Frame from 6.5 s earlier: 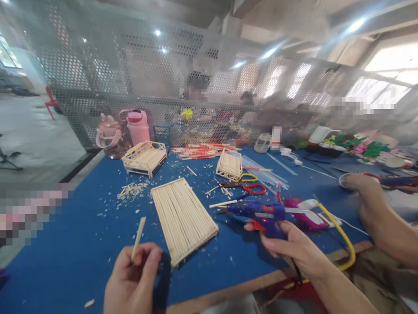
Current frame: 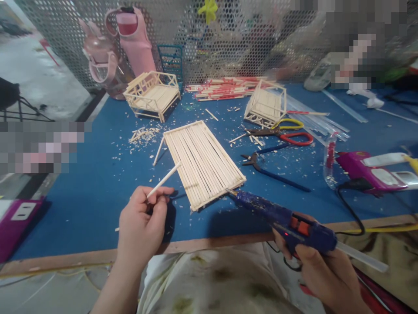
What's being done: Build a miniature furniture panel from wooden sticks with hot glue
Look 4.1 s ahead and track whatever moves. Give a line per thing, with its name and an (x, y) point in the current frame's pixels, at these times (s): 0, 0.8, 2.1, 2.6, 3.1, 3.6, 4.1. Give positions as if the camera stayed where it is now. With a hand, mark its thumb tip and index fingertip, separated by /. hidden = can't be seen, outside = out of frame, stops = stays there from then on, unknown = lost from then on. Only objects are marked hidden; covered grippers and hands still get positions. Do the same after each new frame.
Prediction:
blue hot glue gun: (291, 223) hidden (308, 213) (294, 82) (281, 99) stops
long wooden stick: (155, 190) (154, 190) (153, 189) (173, 193) (197, 198) (225, 204) (229, 202)

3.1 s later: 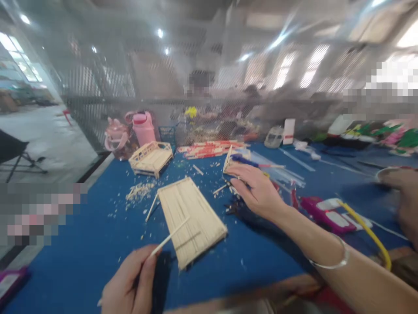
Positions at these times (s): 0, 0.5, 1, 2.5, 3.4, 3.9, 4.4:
long wooden stick: (190, 255) (214, 259) (219, 258) (214, 244) (208, 249) stops
right hand: (232, 180)/(225, 175) (234, 252)/(230, 245) (238, 238)/(235, 246) (239, 234)/(230, 218) (229, 234)/(228, 221) (227, 231)/(228, 221) (228, 233)/(231, 219)

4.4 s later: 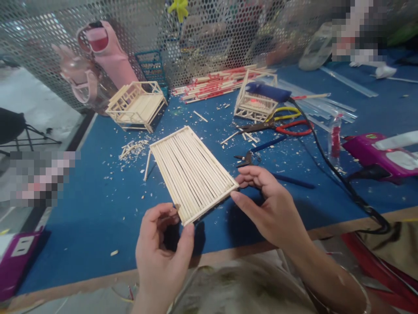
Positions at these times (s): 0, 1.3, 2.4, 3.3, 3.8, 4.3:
wooden stick panel: (193, 174) (191, 177) (191, 177) (191, 177) (183, 178) (197, 176)
left hand: (183, 221)/(171, 207) (158, 219)/(159, 212) (140, 153)/(137, 161) (135, 163)/(133, 139) (131, 190)/(121, 162) (159, 226)/(130, 195)
right hand: (234, 189)/(238, 172) (235, 200)/(256, 211) (245, 127)/(239, 149) (232, 186)/(235, 176) (225, 162)/(226, 165) (236, 141)/(228, 136)

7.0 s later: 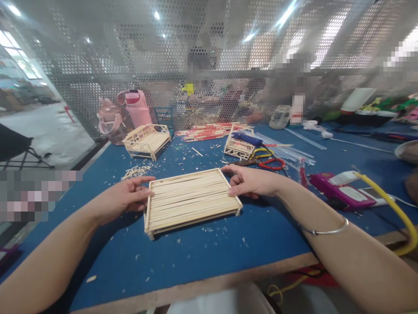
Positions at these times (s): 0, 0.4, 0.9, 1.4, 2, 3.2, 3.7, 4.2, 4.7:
miniature wooden stick bench: (148, 141) (148, 141) (148, 141) (145, 140) (135, 143) (138, 143) stops
short wooden stick: (197, 152) (197, 152) (197, 152) (197, 152) (197, 152) (189, 153) (173, 170) (131, 216) (164, 287)
left hand: (158, 192)/(156, 180) (159, 192)/(157, 183) (135, 180)/(131, 191) (142, 139)/(134, 135) (116, 142)/(111, 140) (143, 196)/(154, 185) (124, 191)/(132, 185) (143, 234)/(147, 230) (156, 291)/(171, 277)
right hand: (224, 197)/(218, 173) (224, 195)/(218, 174) (233, 161)/(252, 166) (231, 160)/(231, 165) (229, 156)/(233, 162) (189, 158)/(191, 155) (169, 176)/(165, 181) (147, 215)/(144, 227) (157, 294)/(164, 304)

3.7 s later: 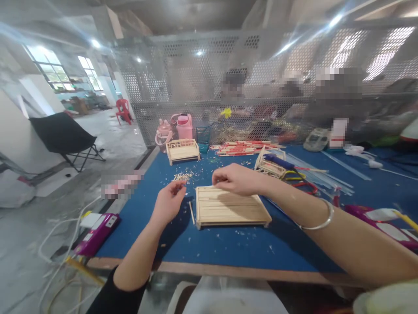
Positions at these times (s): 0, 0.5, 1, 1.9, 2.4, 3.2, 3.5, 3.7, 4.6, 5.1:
short wooden stick: (215, 178) (198, 206) (228, 248) (210, 231) (205, 226) (184, 207) (186, 208) (188, 208) (196, 209) (216, 231)
left hand: (186, 189)/(187, 185) (200, 220)/(201, 218) (218, 254)/(225, 248) (214, 241)/(218, 237) (214, 230)/(211, 231) (188, 204)/(183, 200) (192, 199)/(187, 193) (195, 199)/(191, 195) (201, 212)/(196, 200) (219, 234)/(214, 221)
right hand: (219, 183)/(214, 186) (205, 207)/(202, 215) (226, 250)/(227, 258) (226, 226)/(222, 221) (239, 247)/(243, 258) (252, 259)/(255, 267) (248, 261)/(250, 265) (247, 262)/(250, 266) (250, 259)/(252, 266) (284, 205)/(276, 199)

